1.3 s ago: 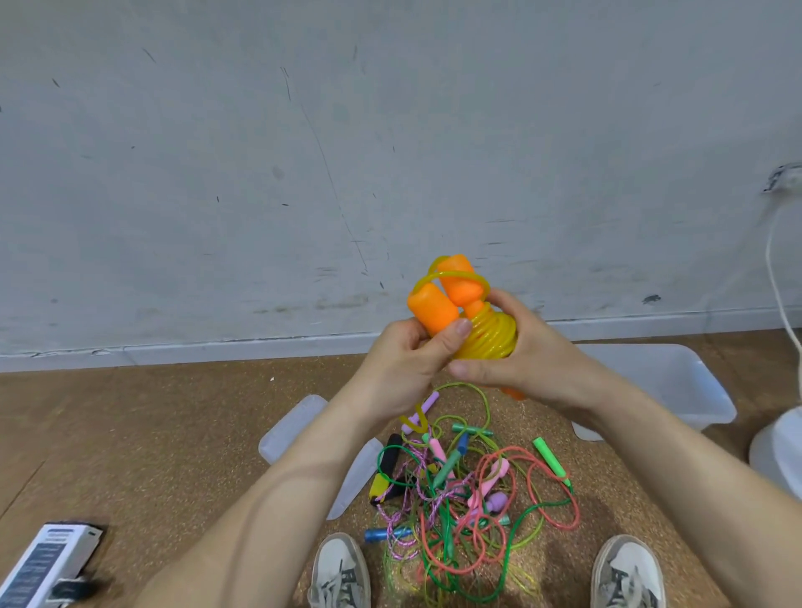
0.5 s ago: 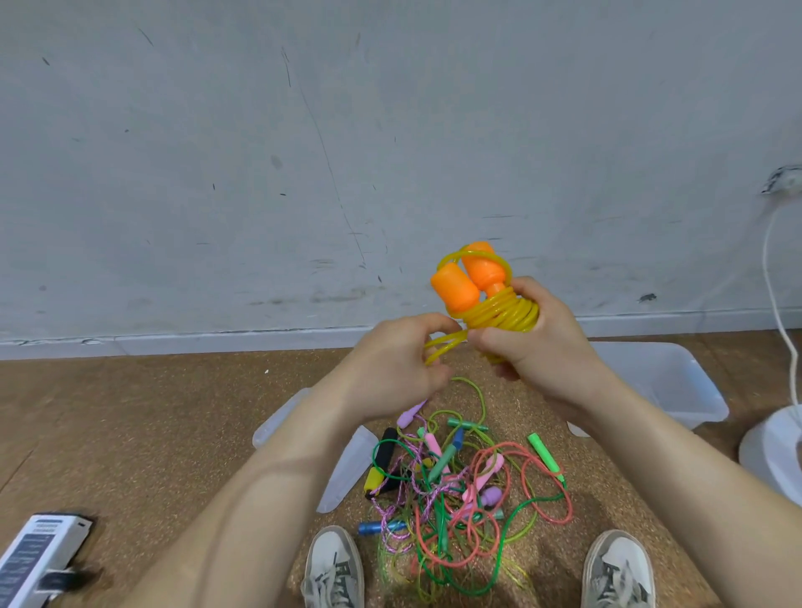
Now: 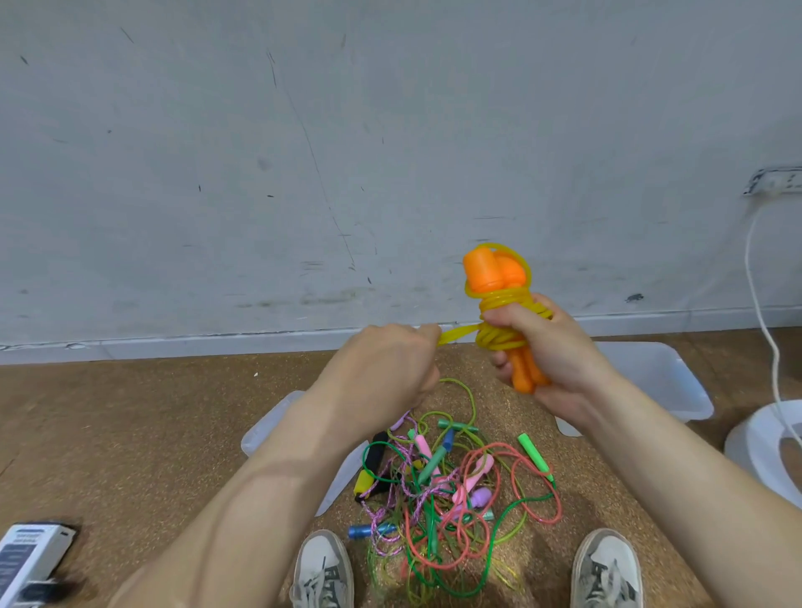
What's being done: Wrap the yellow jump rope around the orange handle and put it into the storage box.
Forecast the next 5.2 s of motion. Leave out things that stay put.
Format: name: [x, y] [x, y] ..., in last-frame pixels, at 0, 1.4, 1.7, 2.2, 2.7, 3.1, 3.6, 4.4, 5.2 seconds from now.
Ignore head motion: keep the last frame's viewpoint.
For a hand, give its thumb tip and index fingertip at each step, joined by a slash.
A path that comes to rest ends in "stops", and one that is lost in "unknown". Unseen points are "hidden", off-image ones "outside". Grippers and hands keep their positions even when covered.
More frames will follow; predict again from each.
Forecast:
yellow jump rope with orange handles: [505, 313] [454, 348] [453, 344] [441, 344] [456, 334] [502, 359] [514, 362] [498, 333] [491, 335]
left hand: [425, 348]/[427, 335] [441, 318]/[420, 342] [444, 326]/[416, 360] [437, 333]/[385, 347] [445, 318]/[417, 314] [422, 358]/[451, 330] [482, 376]/[469, 315] [448, 286]/[445, 308] [451, 295]/[446, 303]
right hand: [480, 316]/[497, 306] [442, 389]/[461, 344] [425, 387]/[462, 338] [416, 377]/[448, 344] [428, 368]/[461, 344] [475, 371]/[486, 366] [529, 360]/[474, 371] [507, 332]/[468, 328] [507, 306]/[447, 329]

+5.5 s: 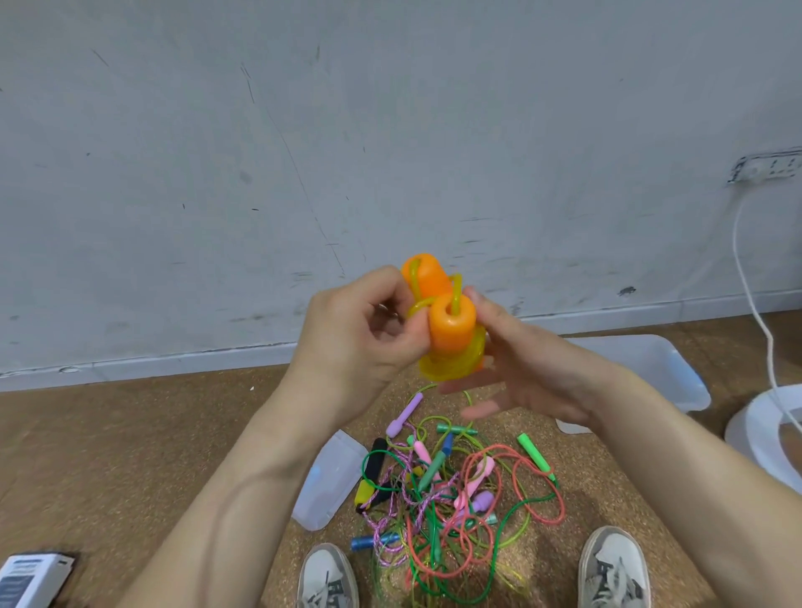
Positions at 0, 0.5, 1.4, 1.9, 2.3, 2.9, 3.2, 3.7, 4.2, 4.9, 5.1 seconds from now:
yellow jump rope with orange handles: [447, 323] [444, 329] [459, 319] [452, 331] [453, 354] [475, 355] [455, 337] [474, 367] [474, 367] [512, 396] [519, 400]
left hand: [431, 313]/[406, 321] [436, 332]/[407, 323] [444, 318]/[418, 323] [427, 331]/[440, 319] [439, 352]/[433, 347] [444, 348]/[443, 340] [436, 335]/[447, 324] [490, 381]/[456, 373] [468, 355]/[442, 362] [517, 371]/[497, 372] [510, 384]/[503, 385]
right hand: [464, 297]/[419, 328] [442, 321]/[421, 321] [451, 317]/[443, 296] [464, 320]/[440, 313] [457, 341]/[416, 367] [457, 310]/[447, 321] [469, 332]/[468, 312] [464, 355]/[447, 351] [475, 364]/[436, 328] [535, 372]/[534, 386] [538, 378]/[545, 388]

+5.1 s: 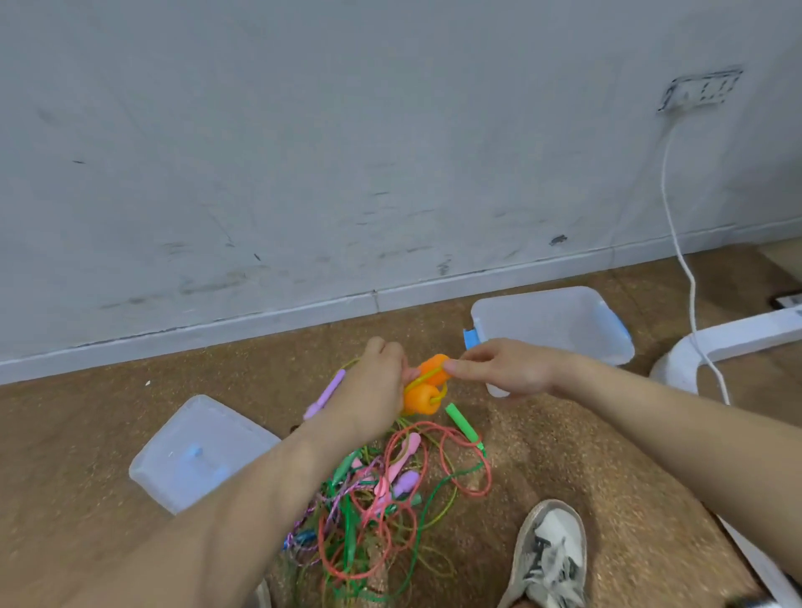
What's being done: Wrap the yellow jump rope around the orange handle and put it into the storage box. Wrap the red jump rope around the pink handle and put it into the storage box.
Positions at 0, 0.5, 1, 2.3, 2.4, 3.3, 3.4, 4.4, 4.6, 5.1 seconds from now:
yellow jump rope with orange handles: [422, 385] [423, 378] [449, 365] [458, 380] stops
clear storage box with blue latches: [551, 336] [515, 335] [473, 388] [477, 396] stops
red jump rope with pink handles: [395, 491] [395, 491] [395, 491] [395, 492] [383, 502] [102, 243] [152, 312] [223, 353] [191, 363] [68, 323]
tangle of green and purple jump ropes: [355, 495] [355, 495] [355, 495] [348, 467] [344, 468] outside outside outside outside outside
left hand: [410, 368]/[401, 372] [417, 373]/[414, 385] [436, 364]/[436, 359] [369, 521]/[365, 479] [354, 510]/[354, 480] outside outside [7, 413]/[84, 369] [144, 315]/[137, 242] outside
right hand: [438, 362]/[454, 367] [479, 393]/[486, 391] [531, 439]/[510, 441] [392, 509]/[368, 458] [404, 506]/[381, 450] [186, 256]/[187, 260] [236, 342]/[256, 305] [216, 247]/[198, 264] [183, 261]/[149, 277] [227, 397]/[229, 407]

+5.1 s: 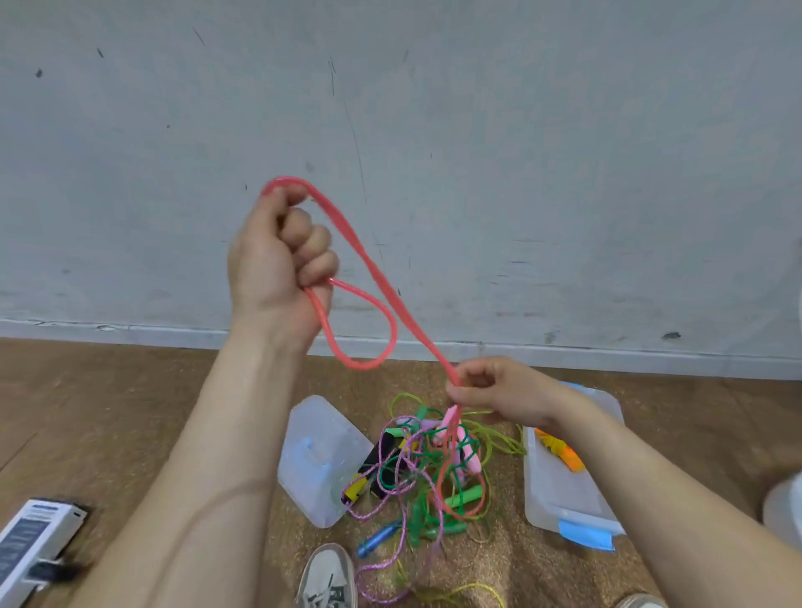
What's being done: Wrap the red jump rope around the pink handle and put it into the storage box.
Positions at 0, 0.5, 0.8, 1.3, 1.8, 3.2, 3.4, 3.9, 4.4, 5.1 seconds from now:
red jump rope with pink handles: [401, 316] [463, 366] [450, 353] [478, 333] [448, 371] [455, 376] [480, 374] [482, 381] [477, 392] [483, 339]
tangle of green and purple jump ropes: [420, 483] [420, 483] [420, 483] [420, 483] [420, 483] [420, 483] [436, 475] [451, 459] [431, 459] [429, 480]
left hand: [300, 202]/[303, 205] [459, 294]/[459, 298] [416, 193]/[410, 263] [333, 303]/[339, 259] [413, 223]/[402, 275] [337, 342]/[381, 331] [472, 387]/[485, 372] [458, 360]/[422, 376] [444, 355]/[441, 357] [419, 418]/[430, 420]
right hand: [445, 393]/[451, 400] [443, 308]/[427, 314] [444, 395]/[445, 403] [466, 277]/[475, 291] [442, 388]/[439, 398] [519, 250]/[502, 273] [509, 246]/[491, 268] [534, 269]/[539, 292] [448, 393]/[498, 388] [483, 301]/[482, 316]

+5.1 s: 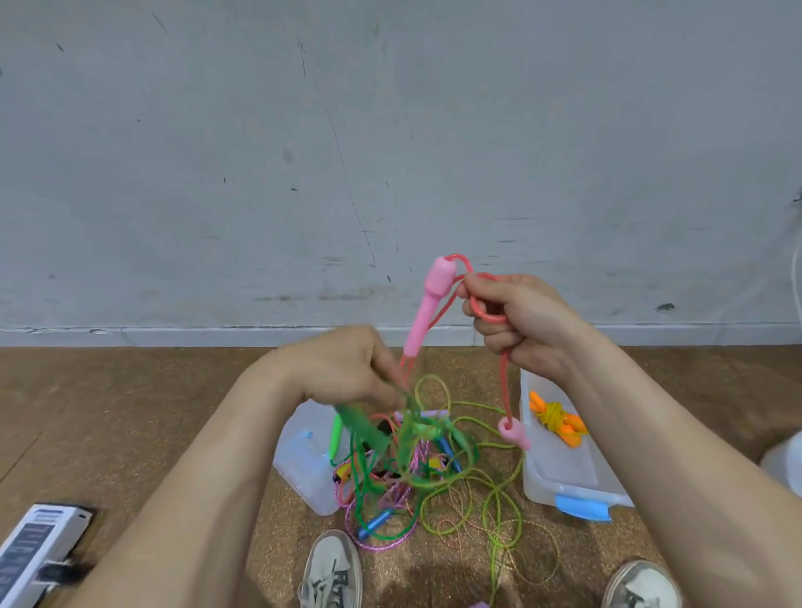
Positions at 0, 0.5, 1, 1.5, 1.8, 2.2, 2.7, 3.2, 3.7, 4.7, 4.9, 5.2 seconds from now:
red jump rope with pink handles: [464, 320] [437, 356] [465, 371] [417, 355] [437, 350] [436, 368] [426, 345] [454, 312] [439, 313] [458, 312] [458, 334] [469, 393]
tangle of green and purple jump ropes: [407, 464] [412, 527] stops
left hand: [402, 403]/[413, 404] [433, 318]/[439, 304] [507, 391]/[497, 408] [378, 251]/[388, 271] [401, 274]/[431, 286] [435, 277]/[443, 288] [428, 265]/[436, 271] [417, 261]/[434, 332] [388, 218]/[444, 264] [438, 339]/[443, 334] [454, 359]/[469, 366] [496, 404]/[473, 362]
right hand: [462, 281]/[461, 297] [450, 292]/[446, 307] [484, 246]/[488, 241] [433, 367]/[415, 373] [437, 328]/[432, 347] [420, 353]/[400, 365] [399, 362]/[403, 377] [425, 335]/[448, 366] [418, 338]/[426, 360] [461, 350]/[473, 365] [483, 363]/[492, 369] [497, 412]/[506, 414]

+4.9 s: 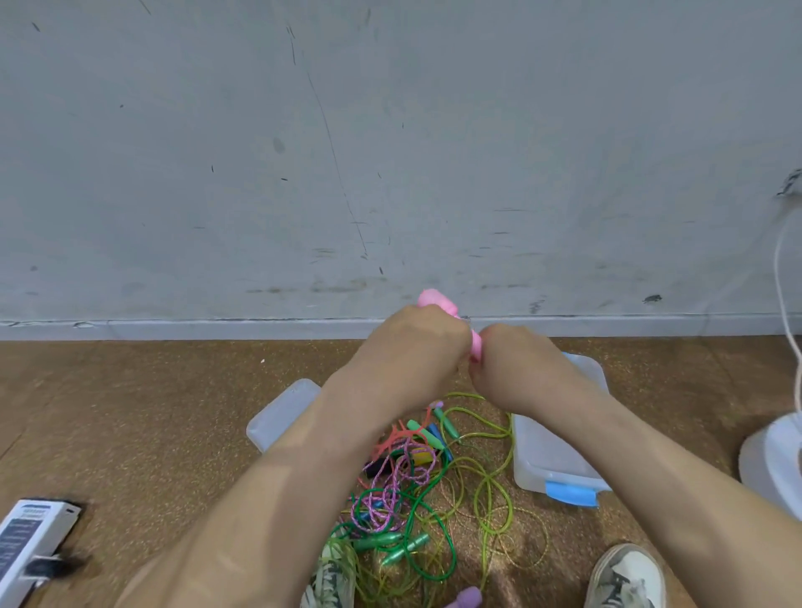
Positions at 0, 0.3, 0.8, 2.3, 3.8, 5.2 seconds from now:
red jump rope with pink handles: [451, 323] [462, 381] [428, 402] [444, 426] [472, 306] [402, 469]
left hand: [447, 348]/[462, 355] [489, 392]/[465, 351] [480, 376]/[439, 389] [469, 400]/[466, 394] [454, 333]/[446, 340] [433, 407]/[418, 407]
right hand: [475, 353]/[484, 358] [489, 401]/[498, 403] [446, 457]/[501, 440] [490, 428]/[481, 416] [466, 346]/[476, 350] [417, 469]/[478, 481]

